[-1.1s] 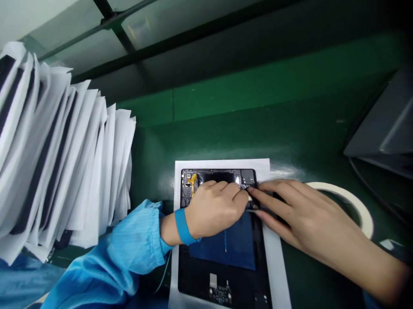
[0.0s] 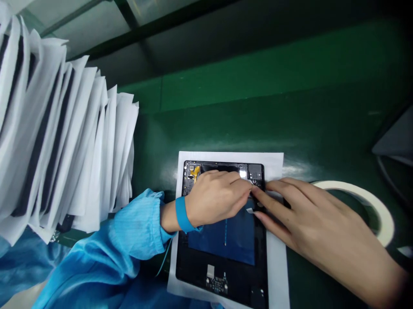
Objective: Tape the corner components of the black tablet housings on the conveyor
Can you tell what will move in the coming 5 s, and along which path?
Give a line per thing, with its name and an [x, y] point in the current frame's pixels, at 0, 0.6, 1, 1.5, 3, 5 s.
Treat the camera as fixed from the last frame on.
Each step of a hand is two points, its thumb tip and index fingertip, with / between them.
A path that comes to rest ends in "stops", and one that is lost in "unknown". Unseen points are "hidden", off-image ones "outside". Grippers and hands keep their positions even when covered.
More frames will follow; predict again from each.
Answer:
small piece of tape: [250, 210] [250, 211] [251, 212] [250, 212] [255, 183] [249, 185]
left hand: [249, 189]/[243, 192] [249, 189]/[243, 192] [249, 189]/[242, 191] [249, 192]/[242, 192] [246, 190]/[241, 193] [240, 183]/[239, 190]
right hand: [261, 208]/[255, 189] [261, 208]/[256, 191] [261, 208]/[256, 190] [261, 209]/[254, 194] [259, 184]/[263, 181] unknown

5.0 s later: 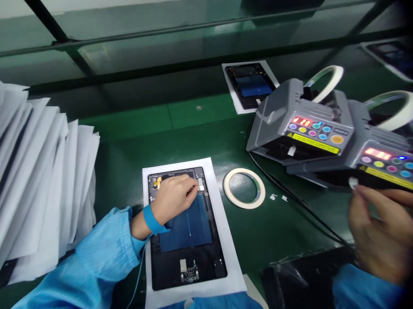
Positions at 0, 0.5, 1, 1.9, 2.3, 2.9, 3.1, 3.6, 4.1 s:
small piece of tape: hidden [211, 208] [186, 210] [153, 186] [152, 186] [151, 187] [153, 187] [157, 185] [157, 185]
left hand: [194, 185]/[196, 191] [167, 204]/[168, 201] [156, 204]/[158, 199] [157, 203]/[160, 191] [157, 203]/[160, 192] [158, 204]/[160, 189] [156, 202]/[159, 193] [153, 199]/[158, 192] [153, 195]/[158, 190]

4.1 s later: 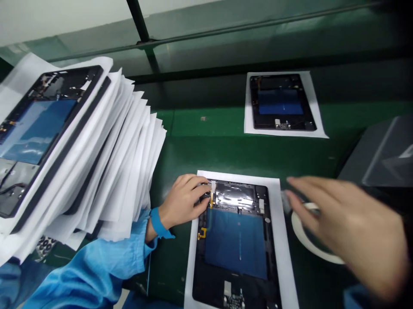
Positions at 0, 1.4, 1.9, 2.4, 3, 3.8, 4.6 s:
black tablet housing on white sheet: [281, 102] hidden [250, 242] stops
small piece of tape: outside outside outside [361, 200] [286, 197] [292, 210] [290, 213]
left hand: [207, 195]/[211, 190] [203, 191]/[210, 180] [205, 190]/[209, 186] [208, 193]/[212, 188] [221, 192]/[225, 187] [285, 208]/[269, 207] [281, 203]/[271, 204]

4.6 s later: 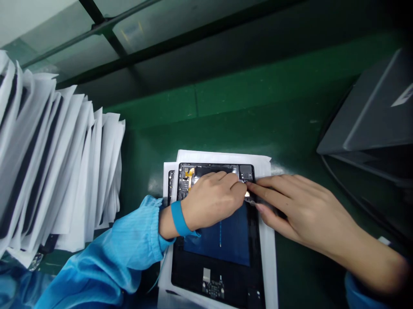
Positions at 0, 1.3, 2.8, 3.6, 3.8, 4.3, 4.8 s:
right hand: [258, 200]/[248, 187] [255, 201]/[249, 188] [259, 199]/[250, 184] [255, 202]/[248, 188] [253, 203]/[247, 187] [251, 207]/[245, 192] [257, 201]/[250, 191]

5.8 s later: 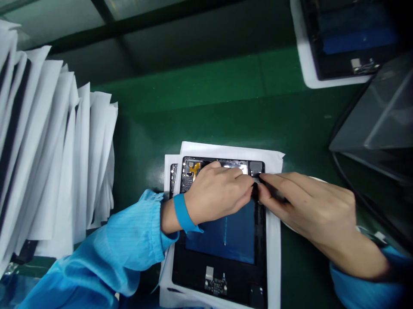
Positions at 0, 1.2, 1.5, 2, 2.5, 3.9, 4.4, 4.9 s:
small piece of tape: hidden hidden hidden hidden hidden [300, 247] [196, 166] [194, 166]
left hand: [252, 185]/[242, 189] [251, 192]/[241, 193] [251, 190]/[241, 191] [248, 183]/[240, 185] [244, 180]/[238, 185] [192, 198]/[191, 179] [195, 199]/[193, 174] [193, 196]/[192, 174]
right hand: [259, 184]/[263, 179] [260, 199]/[253, 191] [258, 203]/[250, 183] [258, 199]/[252, 182] [262, 203]/[255, 190] [272, 236]/[272, 236] [200, 169]/[199, 166] [199, 169]/[198, 167]

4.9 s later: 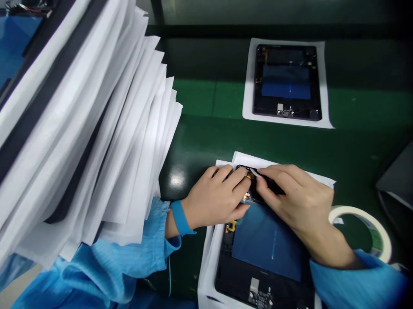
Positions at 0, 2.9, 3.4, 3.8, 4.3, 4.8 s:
black tablet housing on white sheet: [268, 240] [280, 245] stops
small piece of tape: outside outside outside outside [338, 202] [370, 225]
left hand: [248, 202]/[247, 180] [245, 176]/[241, 151] [252, 169]/[249, 158] [251, 172]/[250, 155] [288, 202]/[280, 193] [342, 208]/[315, 208]

